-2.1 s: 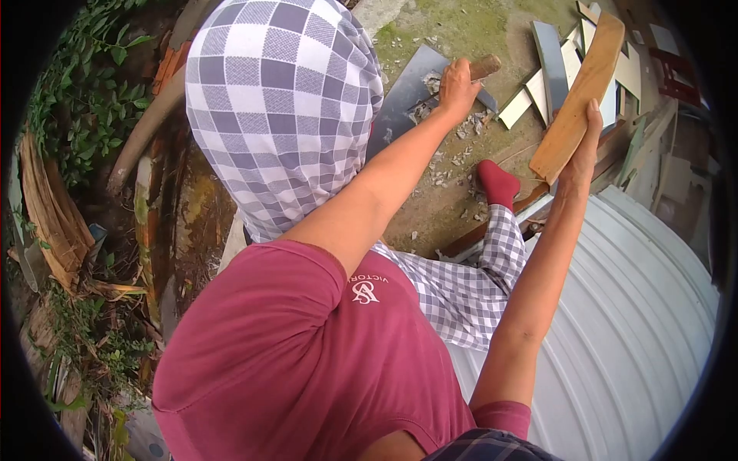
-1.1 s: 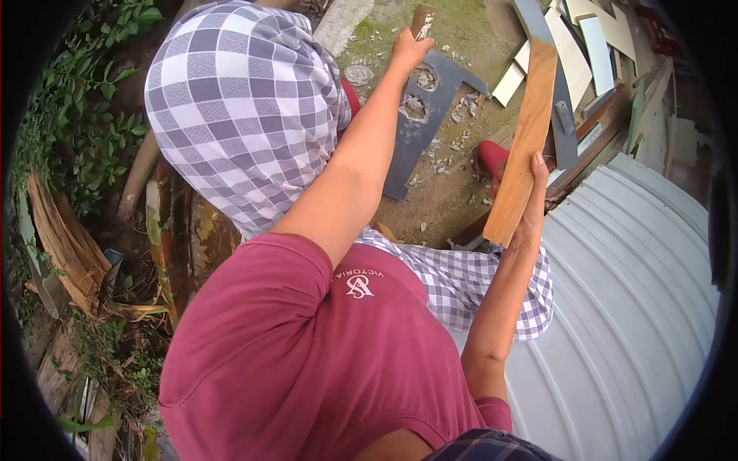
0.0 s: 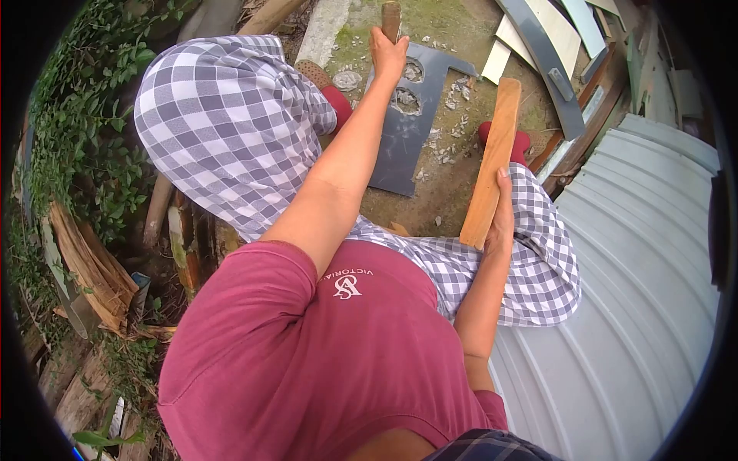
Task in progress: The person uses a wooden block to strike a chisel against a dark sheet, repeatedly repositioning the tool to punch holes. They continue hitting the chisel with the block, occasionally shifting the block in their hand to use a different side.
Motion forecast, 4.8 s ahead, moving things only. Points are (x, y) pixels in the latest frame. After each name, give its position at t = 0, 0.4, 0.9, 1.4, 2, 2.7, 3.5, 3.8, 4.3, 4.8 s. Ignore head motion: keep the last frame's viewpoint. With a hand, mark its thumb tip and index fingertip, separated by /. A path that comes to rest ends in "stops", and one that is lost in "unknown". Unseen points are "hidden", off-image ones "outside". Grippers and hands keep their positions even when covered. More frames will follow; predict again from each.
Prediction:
wooden-handled chisel: (390, 48) (415, 53) (413, 58) (412, 58) (412, 60) (405, 60) (343, 83) (364, 59) (411, 55) (448, 114)
long wooden block: (492, 164) (552, 100) (507, 18) (532, 23) (478, 33) (460, 78) (496, 146) (497, 145) (496, 145) (504, 145)
left hand: (408, 38)/(383, 31) (431, 50)/(412, 41) (428, 54)/(415, 46) (428, 55)/(415, 47) (427, 59)/(414, 50) (422, 57)/(406, 49) (333, 55)/(319, 63) (356, 27)/(344, 31) (432, 47)/(419, 42) (470, 123)/(470, 106)
right hand: (501, 170)/(483, 170) (559, 113)/(534, 116) outside/(488, 22) (535, 2)/(510, 22) (478, 30)/(492, 38) (464, 84)/(459, 94) (505, 153)/(490, 149) (505, 150)/(489, 149) stops

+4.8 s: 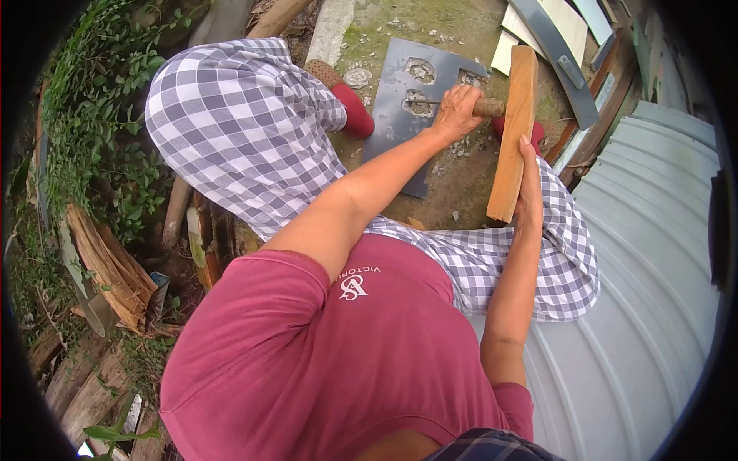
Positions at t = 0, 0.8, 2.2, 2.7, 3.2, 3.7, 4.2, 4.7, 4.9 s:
wooden-handled chisel: (458, 105) (449, 82) (449, 82) (451, 83) (448, 80) (449, 80) (447, 76) stops
long wooden block: (515, 134) (518, 134) (513, 133) (564, 122) (588, 110) (607, 103) (600, 86) (590, 80) (500, 83)
left hand: (480, 114)/(479, 96) (468, 84)/(460, 63) (470, 87)/(463, 66) (473, 88)/(465, 71) (469, 81)/(459, 63) (469, 82)/(461, 63) (466, 78)/(457, 61) (462, 74)/(453, 57) (462, 73)/(453, 56)
right hand: (522, 138)/(506, 139) (528, 134)/(510, 137) (522, 135)/(504, 139) (548, 141)/(547, 128) (584, 130)/(555, 122) (605, 120)/(571, 112) (600, 97)/(569, 94) (591, 90)/(566, 89) (524, 89)/(524, 88)

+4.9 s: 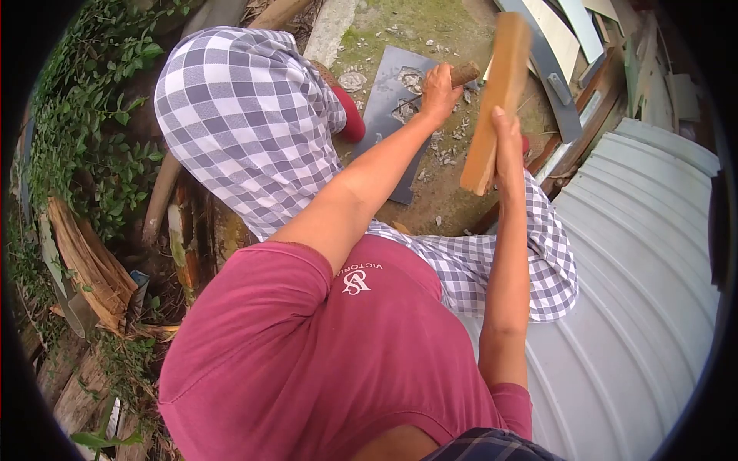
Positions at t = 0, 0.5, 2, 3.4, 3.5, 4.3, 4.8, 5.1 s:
wooden-handled chisel: (441, 84) (415, 59) (446, 99) (445, 99) (448, 98) (444, 98) (441, 97) (437, 90)
long wooden block: (498, 101) (515, 144) (511, 146) (553, 159) (541, 157) (548, 158) (560, 144) (504, 143)
left hand: (458, 85)/(451, 69) (434, 56)/(417, 45) (461, 100)/(464, 77) (466, 104)/(460, 86) (469, 105)/(464, 86) (467, 104)/(461, 87) (463, 100)/(457, 84) (457, 89)/(447, 75)
right hand: (522, 109)/(518, 106) (526, 154)/(505, 155) (525, 151)/(499, 150) (553, 179)/(532, 163) (545, 179)/(524, 166) (534, 178)/(510, 164) (548, 162)/(521, 146) (518, 150)/(492, 146)

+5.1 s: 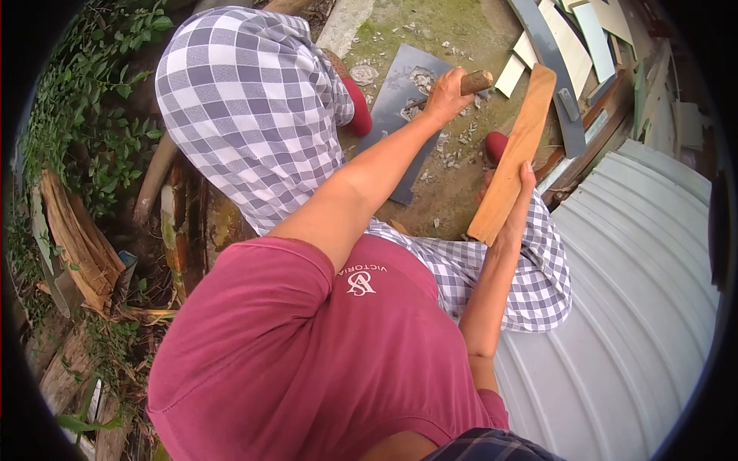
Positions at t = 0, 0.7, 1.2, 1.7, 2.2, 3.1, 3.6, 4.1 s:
wooden-handled chisel: (451, 92) (453, 99) (451, 101) (452, 95) (451, 98) (381, 68) (423, 65) (459, 91)
long wooden block: (515, 153) (503, 135) (487, 135) (496, 145) (494, 148) (515, 157) stops
left hand: (471, 93)/(463, 78) (475, 106)/(470, 88) (474, 106)/(470, 89) (474, 102)/(470, 87) (473, 101)/(467, 86) (385, 43)/(371, 39) (444, 54)/(427, 45) (475, 94)/(469, 71)
right hand: (530, 162)/(503, 155) (520, 152)/(521, 142) (492, 145)/(488, 139) (507, 155)/(495, 150) (497, 158)/(490, 153) (520, 164)/(504, 157) stops

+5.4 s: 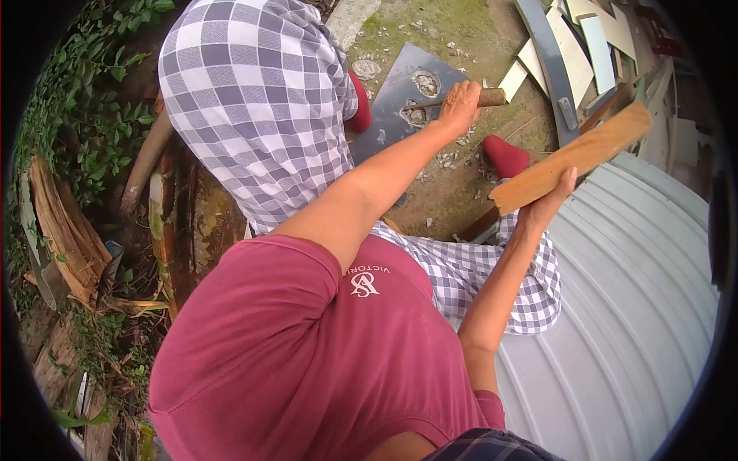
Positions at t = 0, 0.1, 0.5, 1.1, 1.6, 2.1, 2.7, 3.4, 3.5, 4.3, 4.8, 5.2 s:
wooden-handled chisel: (459, 101) (459, 103) (459, 102) (458, 99) (456, 98) (372, 68) (413, 52) (458, 98) (456, 105) (454, 105) (451, 98) (448, 93)
long wooden block: (573, 159) (493, 138) (607, 171) (597, 160) (519, 156) (524, 164) (518, 159) (515, 159) (531, 163) (605, 180) (602, 165) (515, 152)
left hand: (478, 109)/(475, 93) (477, 108)/(475, 93) (478, 110)/(476, 94) (477, 107)/(473, 90) (475, 104)/(469, 88) (378, 40)/(366, 41) (430, 48)/(412, 40) (475, 105)/(473, 84) (475, 111)/(473, 94) (471, 113)/(469, 97) unknown
right hand: (563, 166)/(546, 154) (506, 150)/(500, 145) (595, 175)/(572, 160) (588, 159)/(571, 147) (516, 169)/(510, 160) (526, 176)/(515, 166) (518, 169)/(508, 162) (516, 171)/(510, 162) (531, 176)/(524, 168) (607, 185)/(580, 160) (612, 177)/(584, 155) (527, 161)/(499, 160)

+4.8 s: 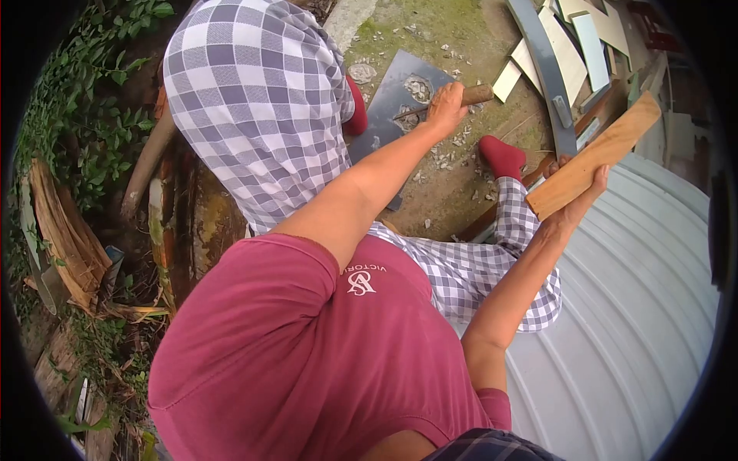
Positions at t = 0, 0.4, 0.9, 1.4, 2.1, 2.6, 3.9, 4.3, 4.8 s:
wooden-handled chisel: (446, 99) (443, 94) (362, 66) (416, 106) (450, 58) (466, 49) (464, 70) (413, 35) (435, 30)
long wooden block: (596, 158) (509, 149) (522, 170) (520, 164) (518, 163) (515, 157) (504, 118) (514, 183) (503, 171)
dark gray sheet with holes: (397, 124) (397, 124) (397, 124) (394, 127) (423, 96) stops
right hand: (606, 169)/(578, 149) (522, 157)/(494, 158) (537, 178)/(510, 169) (534, 172)/(505, 165) (533, 169)/(504, 163) (524, 165)/(502, 155) (503, 129)/(503, 122) (521, 191)/(502, 182) (510, 175)/(491, 169)

